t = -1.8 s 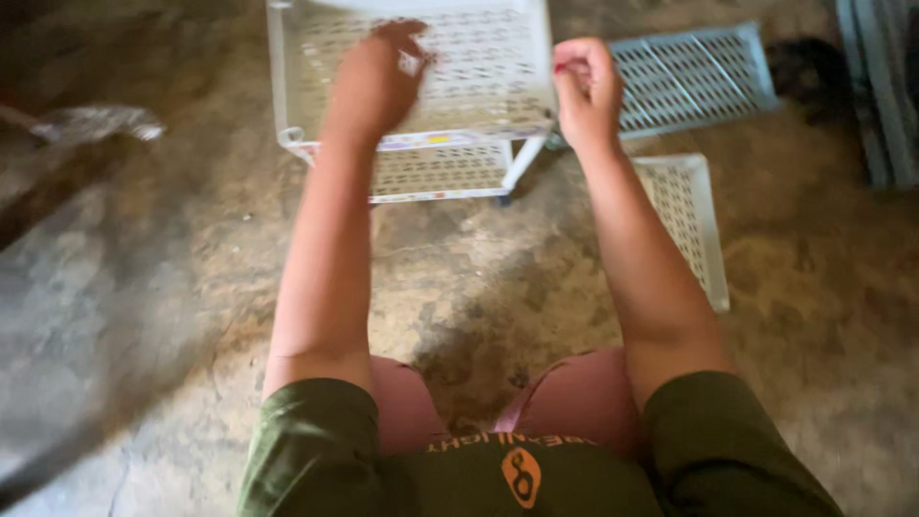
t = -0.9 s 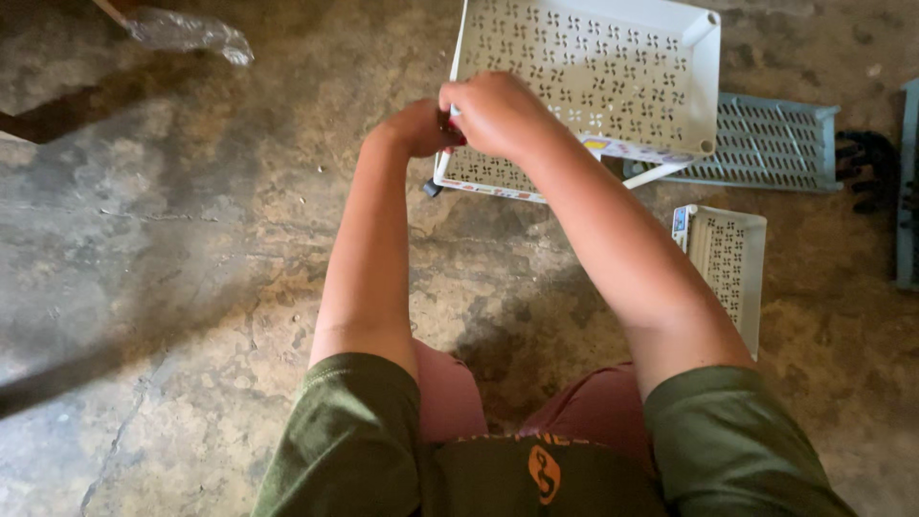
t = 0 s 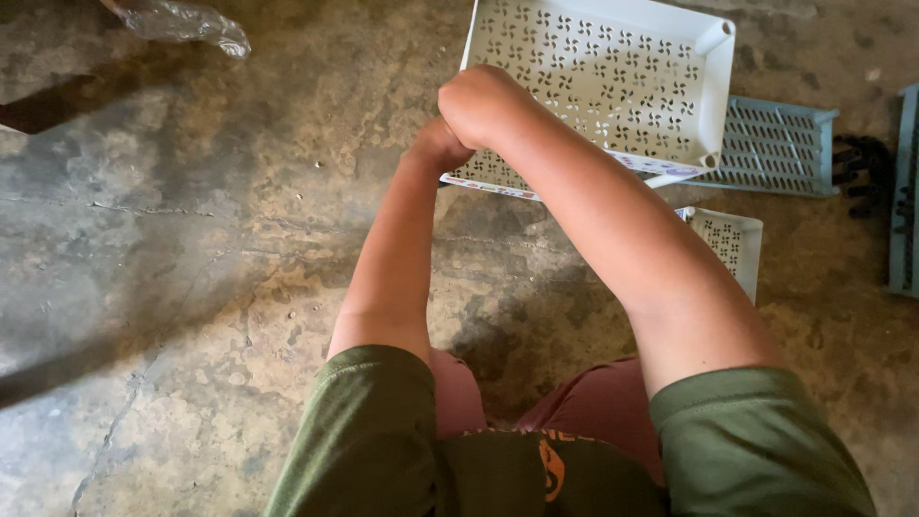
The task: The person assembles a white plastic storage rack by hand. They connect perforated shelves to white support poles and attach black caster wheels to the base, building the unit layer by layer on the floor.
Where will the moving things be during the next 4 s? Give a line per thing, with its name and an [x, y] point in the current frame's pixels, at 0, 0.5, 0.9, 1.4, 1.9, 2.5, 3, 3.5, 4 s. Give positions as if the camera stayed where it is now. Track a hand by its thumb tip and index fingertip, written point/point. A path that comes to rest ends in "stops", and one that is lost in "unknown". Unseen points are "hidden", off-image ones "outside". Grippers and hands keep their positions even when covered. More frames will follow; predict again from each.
white perforated shelf tray: [600, 83] [606, 86] [605, 87] [611, 83] [615, 90] [625, 96] [610, 115] [597, 113] [583, 126]
left hand: [483, 140]/[481, 128] [486, 147]/[480, 109] [485, 143]/[477, 104] [492, 122]/[481, 85] [490, 97]/[483, 84] [487, 136]/[488, 111] [510, 47]/[509, 64] [506, 33]/[508, 42] [468, 58]/[470, 51]
right hand: [477, 122]/[472, 121] [467, 132]/[463, 113] [468, 146]/[456, 118] [470, 130]/[464, 102] [490, 131]/[475, 101] [486, 160]/[477, 113] [676, 41]/[735, 12] [737, 119]/[722, 123] [638, 38]/[674, 12]

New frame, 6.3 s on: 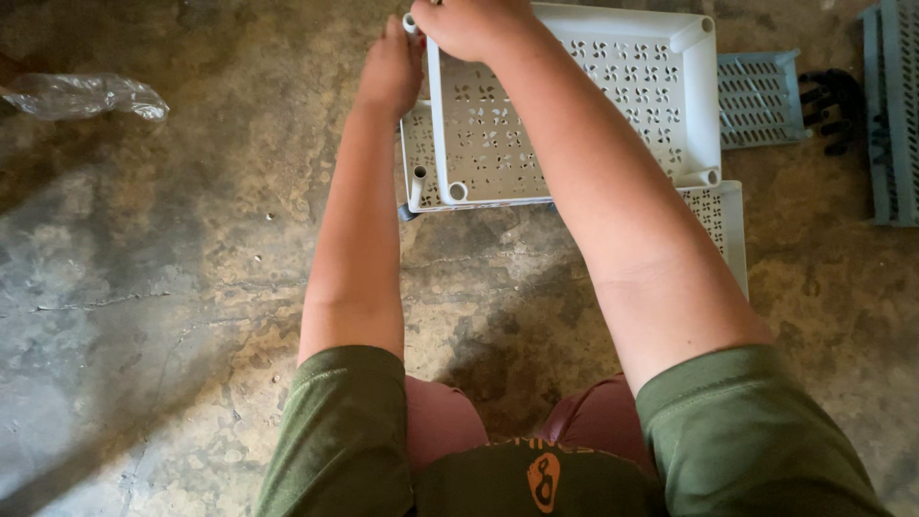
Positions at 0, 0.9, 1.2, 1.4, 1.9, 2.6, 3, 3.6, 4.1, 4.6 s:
white perforated shelf tray: hidden [634, 140] [644, 125] [699, 164] [781, 251] [726, 256] stops
white perforated base tray: [428, 158] [428, 158] [428, 158] [428, 158] [428, 158] [428, 158] [428, 158] [428, 158] [489, 152] [490, 159]
white support pole: [639, 217] [639, 217] [639, 217] [639, 217] [639, 217] [639, 217] [639, 217] [639, 217] [686, 163] hidden
white support pole: [416, 57] [393, 61] stops
left hand: [416, 37]/[402, 30] [463, 107]/[456, 71] [451, 74]/[457, 69] [531, 75]/[533, 72] [714, 157]/[708, 120] [666, 204]/[672, 175] [648, 209]/[652, 188] [574, 231]/[556, 225] [503, 207]/[504, 192] [494, 215]/[498, 213]

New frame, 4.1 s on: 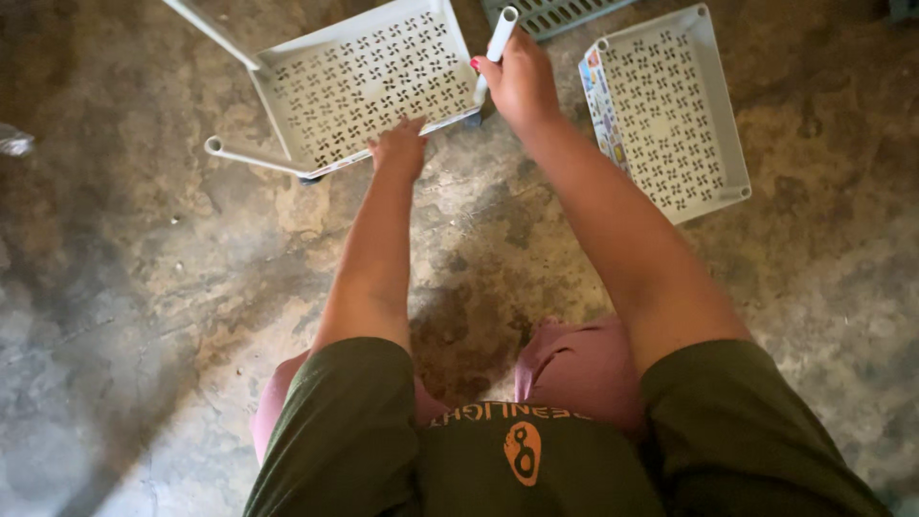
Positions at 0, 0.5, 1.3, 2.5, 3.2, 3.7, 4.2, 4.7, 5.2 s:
white perforated base tray: [366, 86] [380, 92] [363, 110] [368, 101] [392, 93] [400, 90] [399, 88] [400, 93] [384, 82]
white support pole: [495, 55] hidden hidden hidden [641, 137] [641, 137] [641, 137] hidden hidden
white support pole: outside outside outside [642, 58] hidden hidden hidden hidden hidden
white support pole: [261, 161] [261, 161] [261, 161] [261, 161] [261, 161] [293, 156] [278, 155] [502, 102] [643, 68]
left hand: [421, 140]/[420, 121] [421, 150]/[426, 145] [448, 152]/[407, 108] [444, 145]/[406, 110] [429, 152]/[396, 119] [318, 161]/[315, 135] [322, 150]/[315, 128] [419, 144]/[387, 129] [449, 120]/[425, 106]
right hand: [474, 57]/[494, 43] [666, 30]/[678, 18] [495, 25]/outside [646, 7]/outside [498, 52]/[506, 28] [285, 173]/[295, 153] [273, 163]/[272, 162] [593, 10]/outside [646, 103]/[658, 92]

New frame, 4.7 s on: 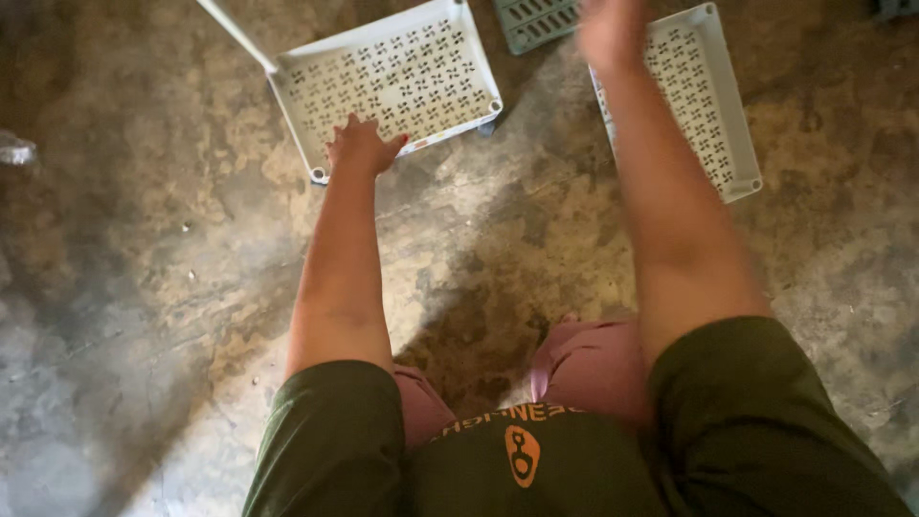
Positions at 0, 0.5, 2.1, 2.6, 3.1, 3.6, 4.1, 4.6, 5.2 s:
white perforated base tray: [388, 89] [367, 78] [405, 96] [370, 86] [363, 98] [372, 91] [358, 86] [359, 113] [378, 124]
white support pole: [504, 96] [636, 60] hidden hidden hidden hidden hidden hidden hidden
white support pole: [237, 34] [237, 34] hidden [648, 75] [630, 88] hidden hidden hidden hidden
left hand: [408, 141]/[374, 126] [438, 116]/[413, 101] [401, 153]/[370, 114] [382, 134]/[345, 106] [320, 160]/[276, 144] [326, 170]/[304, 178] [219, 101]/[225, 130] [201, 98]/[232, 123] [264, 120]/[250, 122]
right hand: [583, 2]/outside [634, 96]/[645, 85] unknown

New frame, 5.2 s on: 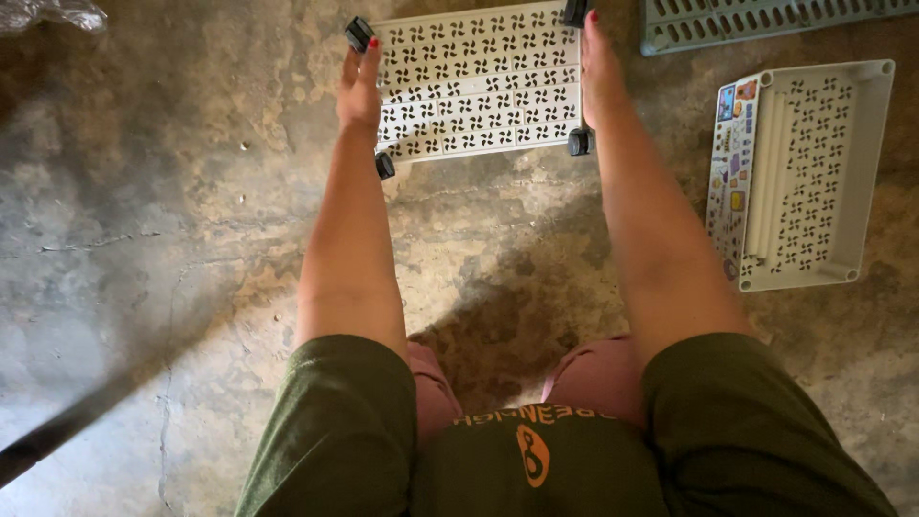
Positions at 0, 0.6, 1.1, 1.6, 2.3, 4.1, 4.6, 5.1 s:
white perforated base tray: [478, 82] [489, 86] [494, 98] [496, 103] [489, 101] [492, 114] stops
black caster wheel: [579, 142] [579, 142] [598, 141] [691, 134] [804, 125] hidden hidden [656, 142]
left hand: [371, 44]/[351, 41] [455, 91]/[412, 44] [545, 185]/[548, 129] [555, 188]/[549, 135] [548, 185]/[536, 140] [544, 168]/[528, 110] stops
right hand: [595, 19]/[564, 17] [595, 86]/[610, 61] [578, 147]/[597, 128] [595, 152]/[593, 135] [779, 113]/[790, 108] unknown

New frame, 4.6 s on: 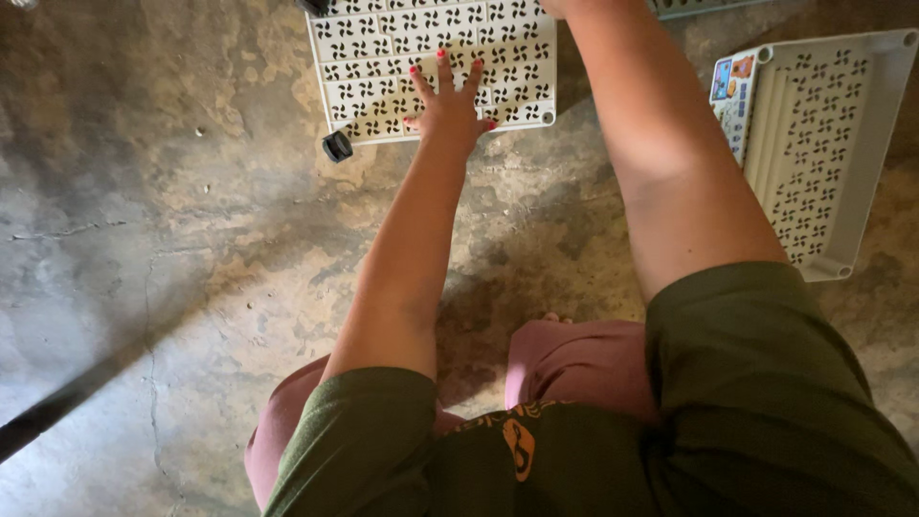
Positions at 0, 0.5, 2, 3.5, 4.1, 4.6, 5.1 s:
white perforated base tray: [434, 65] [437, 62] [458, 49] [427, 44] [471, 40] [472, 44] [450, 59]
black caster wheel: [313, 6] hidden hidden hidden hidden hidden [488, 17]
left hand: [498, 128]/[478, 58] [501, 127]/[482, 56] [470, 154]/[440, 87] [499, 108]/[467, 51] [443, 83]/[409, 38] [444, 96]/[414, 43] [454, 124]/[413, 47]

